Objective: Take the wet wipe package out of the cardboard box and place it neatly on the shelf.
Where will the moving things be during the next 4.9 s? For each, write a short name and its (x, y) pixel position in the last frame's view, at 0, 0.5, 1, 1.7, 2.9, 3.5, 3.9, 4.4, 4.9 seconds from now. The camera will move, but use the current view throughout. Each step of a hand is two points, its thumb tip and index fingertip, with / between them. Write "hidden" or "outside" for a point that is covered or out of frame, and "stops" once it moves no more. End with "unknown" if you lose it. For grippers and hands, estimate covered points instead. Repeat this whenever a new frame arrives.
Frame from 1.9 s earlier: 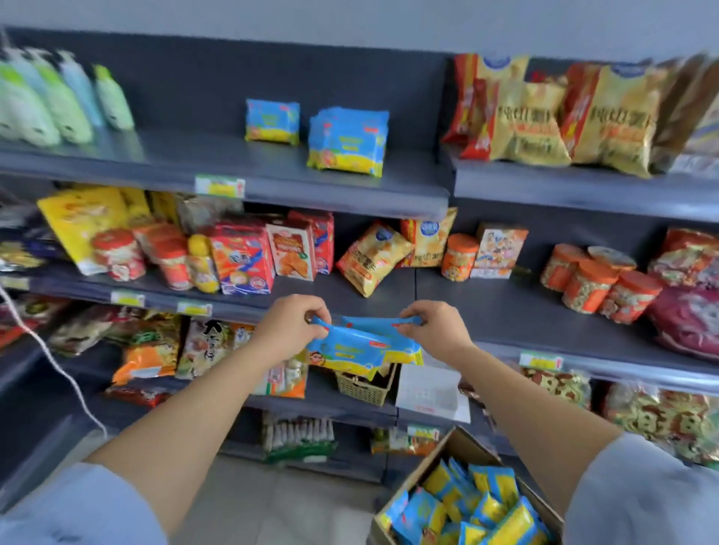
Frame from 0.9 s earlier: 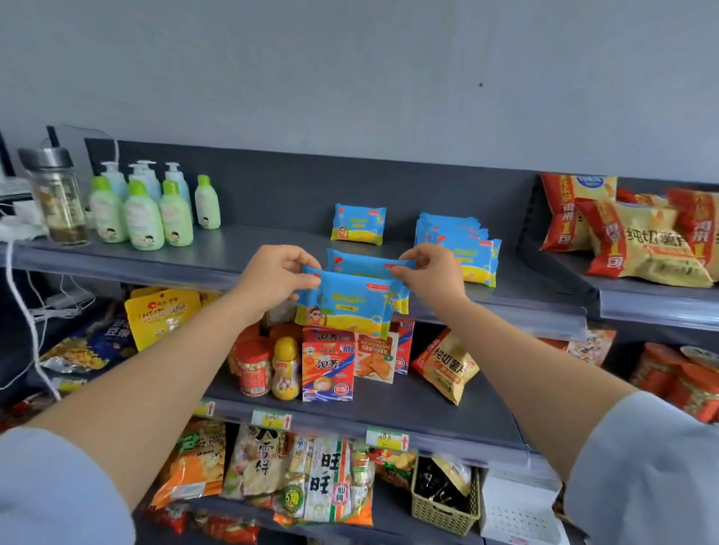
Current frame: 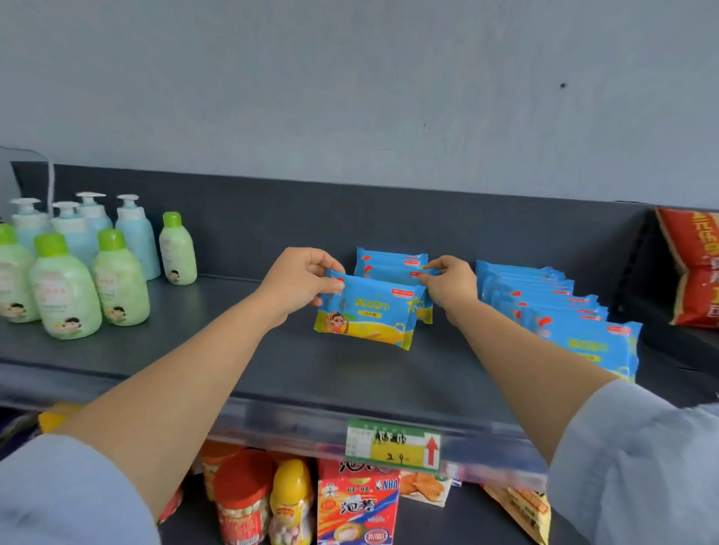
blue and yellow wet wipe pack: (368, 310) (379, 298) (393, 291) (396, 288) (384, 277) stops
blue and yellow wet wipe pack: (399, 282) (398, 271) (402, 264) (403, 260) hidden hidden hidden hidden hidden
left hand: (341, 284)/(341, 275) (353, 277)/(352, 265) (372, 272)/(365, 255) (375, 277)/(368, 247) (690, 525)/(642, 429) outside outside outside outside
right hand: (418, 272)/(426, 266) (425, 269)/(432, 256) (440, 271)/(431, 258) (437, 277)/(435, 253) outside outside outside outside outside

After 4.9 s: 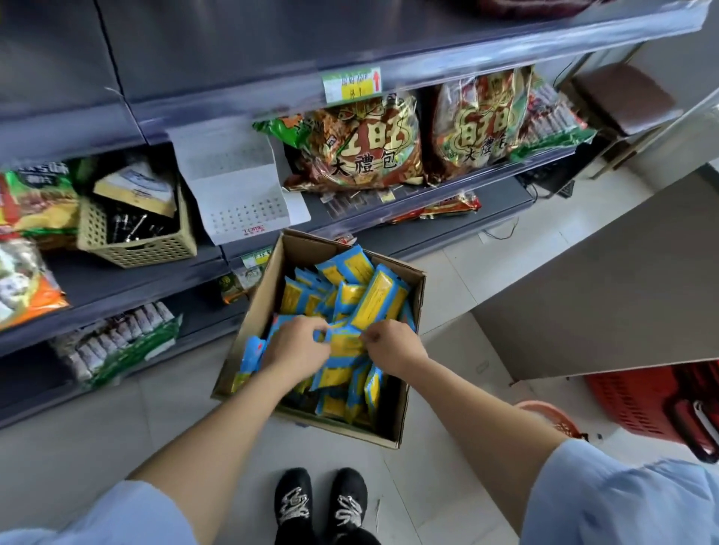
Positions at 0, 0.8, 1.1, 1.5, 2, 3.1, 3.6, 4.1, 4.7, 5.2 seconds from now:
blue and yellow wet wipe pack: (324, 351) (306, 317) (264, 316) (83, 273) hidden hidden hidden hidden hidden hidden
blue and yellow wet wipe pack: (357, 346) (340, 285) (327, 271) (189, 193) hidden hidden hidden hidden hidden hidden
left hand: (325, 342)/(333, 328) (289, 310)/(274, 303) (233, 318)/(224, 304) outside unknown
right hand: (372, 337)/(363, 343) (326, 277)/(326, 292) (331, 245)/(340, 244) (201, 151)/(208, 144) unknown

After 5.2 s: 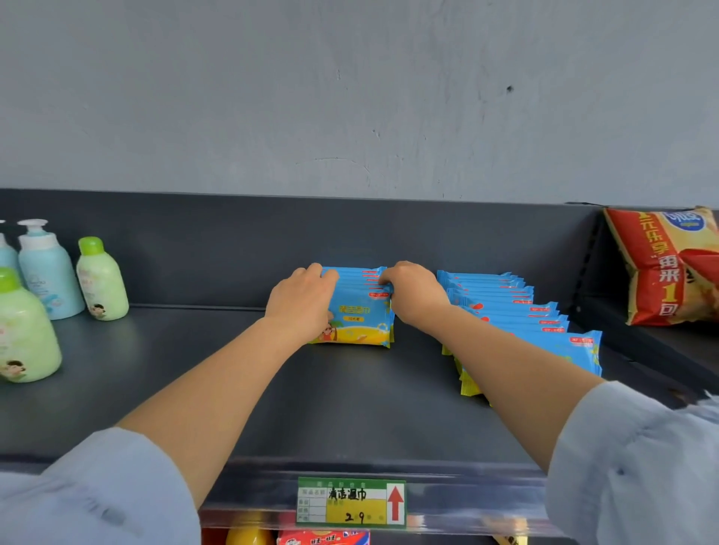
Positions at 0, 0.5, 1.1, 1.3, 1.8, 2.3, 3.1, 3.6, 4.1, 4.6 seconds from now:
left hand: (334, 308)/(331, 279) (336, 322)/(328, 278) (351, 456)/(341, 392) outside/(384, 498) outside outside outside outside outside outside
right hand: (395, 292)/(381, 279) (404, 306)/(387, 276) (475, 437)/(453, 390) outside/(547, 489) outside outside outside outside outside outside

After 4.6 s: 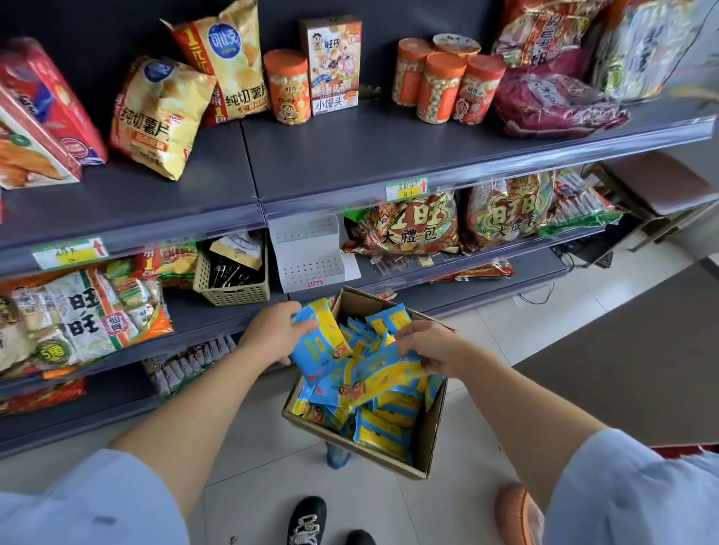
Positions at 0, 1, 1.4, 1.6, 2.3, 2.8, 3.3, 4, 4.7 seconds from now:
blue and yellow wet wipe pack: (319, 337) (69, 329) outside hidden hidden outside outside outside outside
blue and yellow wet wipe pack: (388, 371) (214, 239) outside outside outside outside outside outside outside
left hand: (315, 321)/(299, 321) (90, 310)/(103, 247) outside outside unknown
right hand: (402, 356)/(391, 343) (223, 207)/(237, 199) outside outside outside outside outside outside outside

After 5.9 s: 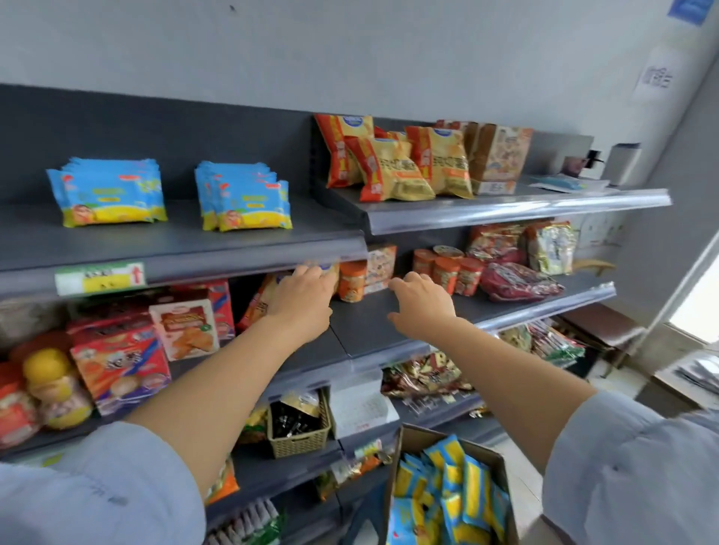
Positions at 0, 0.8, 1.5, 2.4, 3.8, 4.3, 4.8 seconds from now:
blue and yellow wet wipe pack: hidden hidden (456, 512) (446, 513) (386, 458) (300, 435) (128, 345)
blue and yellow wet wipe pack: hidden (479, 474) (474, 473) (476, 488) (416, 409) (343, 380) (164, 290)
left hand: (329, 303)/(330, 280) (427, 424)/(429, 410) (438, 511)/(452, 498) (448, 495)/(436, 497) (371, 439)/(370, 432) (271, 406)/(268, 392) (89, 311)/(93, 292)
right hand: (389, 311)/(392, 284) (465, 438)/(467, 419) (460, 488)/(476, 472) (467, 517)/(480, 496) (423, 396)/(415, 389) (336, 345)/(329, 341) (186, 255)/(185, 252)

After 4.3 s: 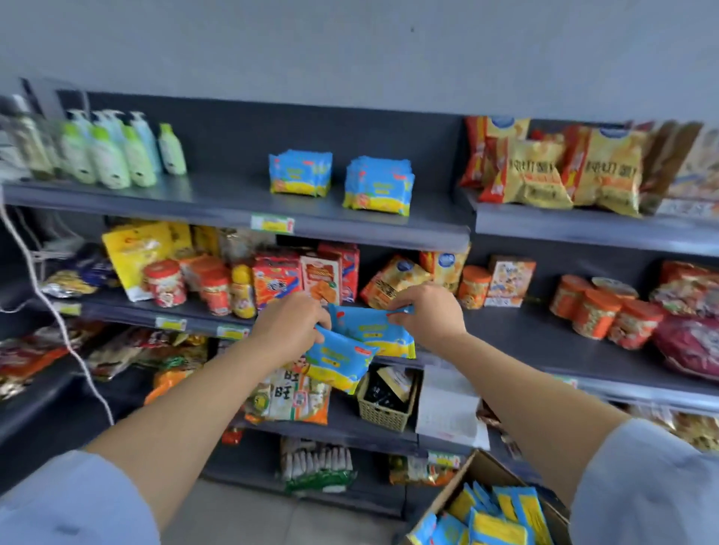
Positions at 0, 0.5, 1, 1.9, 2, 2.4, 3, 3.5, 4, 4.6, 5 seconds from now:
blue and yellow wet wipe pack: (337, 360) (278, 264) (273, 210) (298, 198) (301, 199) (306, 198) (310, 195) (312, 194) (305, 184) stops
blue and yellow wet wipe pack: (376, 330) (281, 226) (274, 178) (297, 165) (297, 165) (298, 164) (301, 163) (298, 160) hidden hidden hidden
left hand: (325, 330)/(329, 322) (246, 229)/(252, 220) (232, 176)/(237, 169) (270, 165)/(273, 160) (271, 166)/(276, 160) (276, 174)/(280, 160) (279, 174)/(283, 158) (281, 182)/(284, 156) (304, 186)/(307, 169) (388, 235)/(397, 218) (451, 338)/(460, 317)
right hand: (389, 308)/(387, 304) (306, 211)/(306, 209) (297, 167)/(299, 166) (315, 164)/(313, 162) (319, 165)/(313, 160) (322, 165)/(316, 159) (324, 166)/(316, 158) (327, 173)/(319, 154) (343, 187)/(346, 172) (439, 248)/(444, 234) (507, 357)/(512, 343)

